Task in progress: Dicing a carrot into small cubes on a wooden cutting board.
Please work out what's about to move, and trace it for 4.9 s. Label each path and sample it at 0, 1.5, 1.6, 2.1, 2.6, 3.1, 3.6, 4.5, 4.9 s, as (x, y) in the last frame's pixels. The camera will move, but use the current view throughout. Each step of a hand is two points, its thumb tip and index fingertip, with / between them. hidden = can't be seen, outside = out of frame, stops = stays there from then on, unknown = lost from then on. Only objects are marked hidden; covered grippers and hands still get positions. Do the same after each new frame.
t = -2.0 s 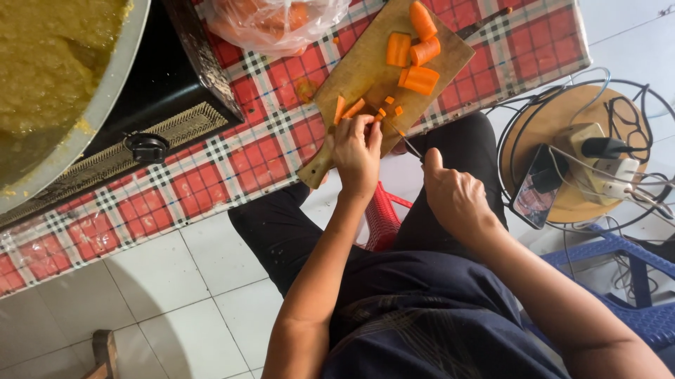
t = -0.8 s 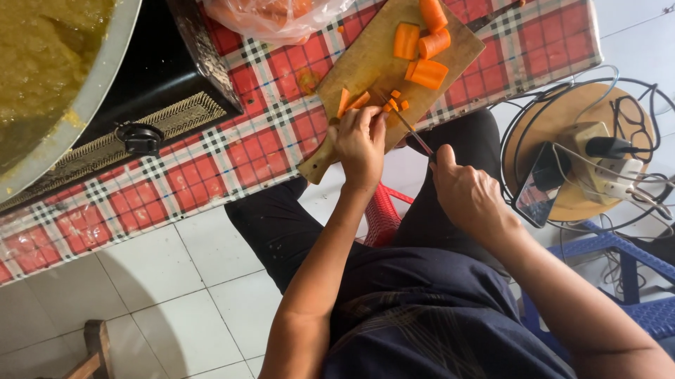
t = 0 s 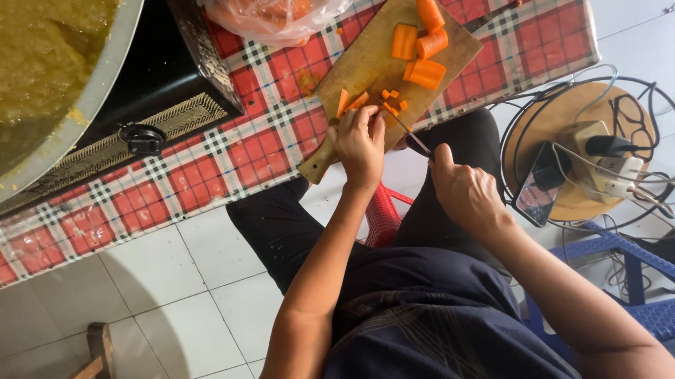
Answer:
kitchen knife with black handle: (410, 133) (406, 127) (405, 125) (420, 124) (413, 159) (413, 135) (411, 136) (412, 139) (405, 137)
carrot stick: (359, 101) (359, 101) (359, 101) (359, 101) (363, 103) (370, 116) (378, 111) stops
left hand: (386, 110)/(379, 111) (417, 134)/(409, 107) (414, 130)/(401, 108) (383, 118)/(376, 99) (361, 108)/(354, 106) (378, 121)/(364, 119) (384, 113)/(375, 117) stops
right hand: (432, 165)/(446, 170) (423, 142)/(433, 138) (429, 139)/(436, 135) (431, 150)/(441, 147) (437, 187)/(451, 186) (434, 165)/(444, 164) (433, 170)/(443, 170) (429, 170)/(442, 174) (421, 165)/(432, 169)

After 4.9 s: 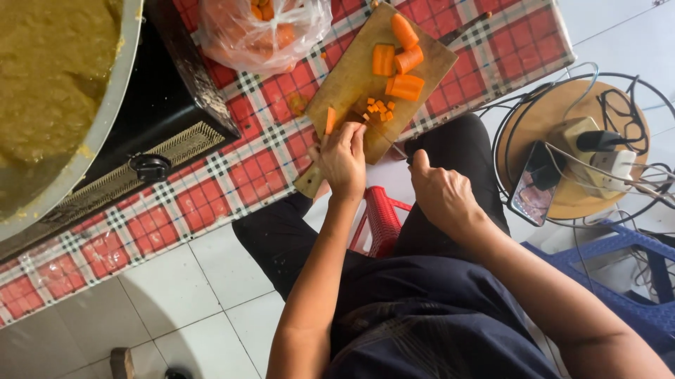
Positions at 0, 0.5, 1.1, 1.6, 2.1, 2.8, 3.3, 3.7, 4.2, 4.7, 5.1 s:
carrot stick: (330, 120) (330, 120) (330, 120) (330, 120) (330, 120) (330, 120) (330, 120) (330, 120) (330, 120) (332, 119) (351, 132)
left hand: (369, 125)/(363, 129) (366, 124)/(361, 127) (366, 124)/(359, 130) (363, 129)/(355, 131) (361, 131)/(353, 134) (361, 130)/(355, 133) (363, 130)/(355, 132) (361, 131)/(355, 132) (359, 130)/(354, 130) (339, 124)/(332, 119) (352, 141)/(345, 141)
right hand: (411, 172)/(423, 175) (414, 178)/(425, 181) (411, 176)/(424, 178) (408, 177)/(422, 177) (409, 178)/(421, 181) (409, 177)/(423, 177) (409, 177)/(422, 180) (407, 178)/(421, 179) (407, 178)/(421, 182) (406, 185)/(420, 186) (410, 172)/(424, 175)

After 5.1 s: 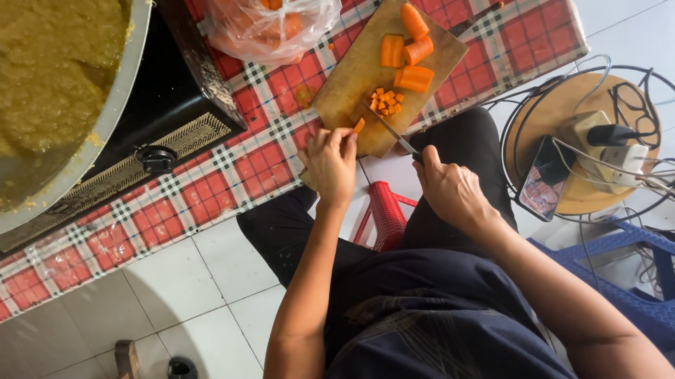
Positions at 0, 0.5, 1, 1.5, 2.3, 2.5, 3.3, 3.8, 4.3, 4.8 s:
kitchen knife with black handle: (401, 140) (402, 147) (398, 148) (401, 149) (398, 141) (390, 144) (382, 138) (379, 137) (380, 136) (388, 142)
carrot stick: (358, 127) (360, 132) (362, 129) (364, 125) (351, 121) (350, 122) (349, 121) (348, 121) (344, 121) (348, 127)
left hand: (358, 135)/(352, 135) (359, 138)/(356, 137) (362, 133)/(356, 133) (362, 129)/(358, 123) (360, 125)/(347, 120) (360, 126)/(344, 125) (362, 126)/(342, 124) (361, 125)/(342, 123) (356, 130)/(333, 119) (346, 138)/(330, 109)
right hand: (416, 166)/(430, 169) (420, 173)/(433, 176) (421, 175)/(433, 177) (422, 176)/(434, 176) (416, 169)/(431, 173) (404, 165)/(419, 168) (404, 159)/(412, 152) (402, 159)/(413, 155) (412, 154)/(415, 154) (413, 159)/(424, 151)

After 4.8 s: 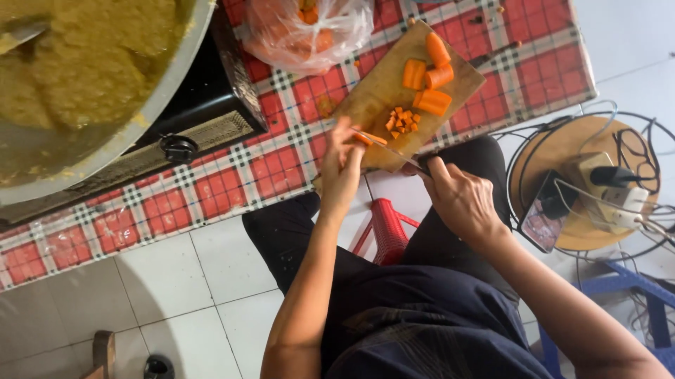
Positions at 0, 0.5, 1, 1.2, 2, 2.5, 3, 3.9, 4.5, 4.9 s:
kitchen knife with black handle: (401, 157) (436, 134) (430, 150) (421, 152) (407, 161) (404, 158) (404, 156) (407, 160) (404, 156) (407, 161)
carrot stick: (364, 138) (369, 128) (369, 128) (372, 130) (375, 138) stops
left hand: (362, 148)/(348, 119) (348, 79)/(352, 84) (367, 99)/(364, 94) (368, 132)/(366, 122) (373, 146)/(368, 145) (376, 142)/(369, 141) stops
right hand: (423, 176)/(434, 170) (442, 169)/(449, 176) (442, 181)/(447, 183) (436, 187)/(442, 185) (423, 187)/(435, 189) stops

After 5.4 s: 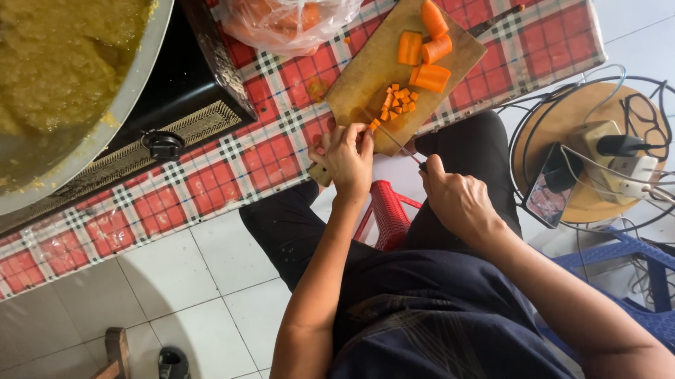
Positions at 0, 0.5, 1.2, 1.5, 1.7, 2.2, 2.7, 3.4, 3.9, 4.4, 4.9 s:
kitchen knife with black handle: (404, 149) (409, 154) (406, 155) (414, 142) (419, 147) (406, 156) (404, 136) (403, 132) (397, 143) stops
flat carrot slab: (428, 82) (428, 82) (428, 82) (428, 82) (428, 82) (437, 69) (360, 112) (372, 124) stops
left hand: (372, 130)/(367, 130) (373, 132)/(370, 131) (372, 131)/(367, 132) (373, 128)/(368, 129) (398, 105)/(402, 89) (433, 81)/(436, 71) (360, 114)/(348, 107) (383, 139)/(360, 119) stops
right hand: (423, 174)/(434, 176) (427, 177)/(437, 178) (424, 178)/(435, 179) (429, 174)/(442, 176) (434, 176)/(446, 175) (417, 172)/(430, 167) (419, 164)/(432, 161) (423, 163)/(428, 160) (415, 171)/(427, 170) stops

